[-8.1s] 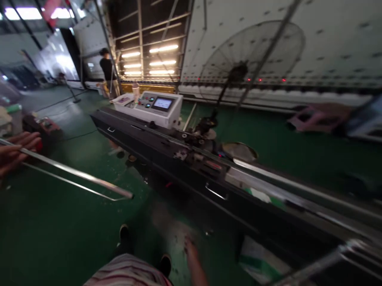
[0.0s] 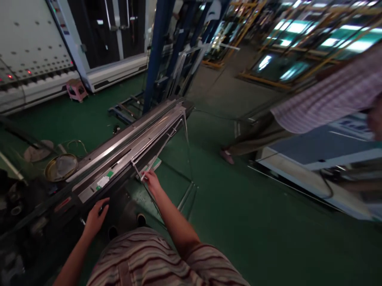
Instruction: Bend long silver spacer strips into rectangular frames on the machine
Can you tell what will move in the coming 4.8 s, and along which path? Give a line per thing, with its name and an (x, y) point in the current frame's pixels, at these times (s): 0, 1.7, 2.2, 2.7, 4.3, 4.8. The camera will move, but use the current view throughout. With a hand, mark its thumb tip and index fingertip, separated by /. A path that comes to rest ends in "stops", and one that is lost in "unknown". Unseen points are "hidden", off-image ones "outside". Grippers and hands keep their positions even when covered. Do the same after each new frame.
rectangular silver spacer frame: (164, 163) (107, 158) (123, 146) (129, 141) (50, 193) (77, 179)
right hand: (144, 172)/(145, 173) (91, 181)/(94, 175) (118, 153)/(119, 150) (138, 132)/(143, 128) (67, 191)/(76, 185) (110, 135)/(121, 130)

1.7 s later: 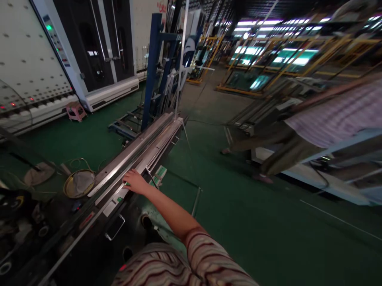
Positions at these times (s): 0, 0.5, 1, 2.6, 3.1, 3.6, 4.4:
rectangular silver spacer frame: (134, 165) (142, 155) (144, 151) (84, 206) (99, 192) (58, 235) outside
right hand: (123, 189)/(125, 183) (138, 162)/(139, 159) (152, 142)/(155, 138) (95, 204)/(101, 197) (130, 146)/(139, 141) (110, 170)/(109, 174) (30, 258)/(31, 263)

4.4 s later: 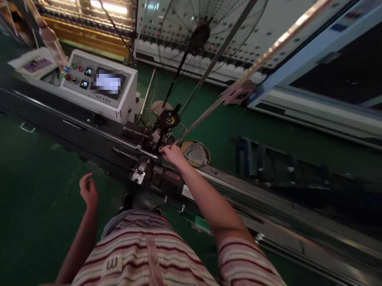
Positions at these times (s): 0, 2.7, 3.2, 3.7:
rectangular silver spacer frame: (119, 139) (219, 181) (175, 161) (140, 145)
left hand: (92, 180)/(91, 175) (158, 142)/(157, 127) (109, 123)/(106, 111) unknown
right hand: (163, 150)/(159, 151) (258, 196)/(262, 203) (236, 189)/(253, 196) (194, 165)/(191, 161)

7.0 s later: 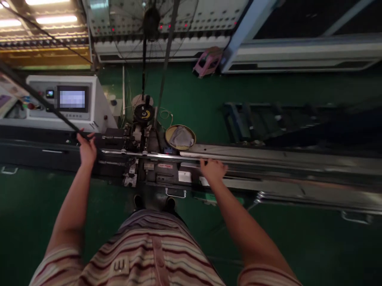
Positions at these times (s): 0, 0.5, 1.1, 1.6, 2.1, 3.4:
rectangular silver spacer frame: (191, 159) (183, 153) (142, 156) (98, 159) hidden outside
right hand: (200, 159)/(206, 163) (289, 151)/(327, 156) (224, 148)/(219, 152) (159, 152)/(157, 155) unknown

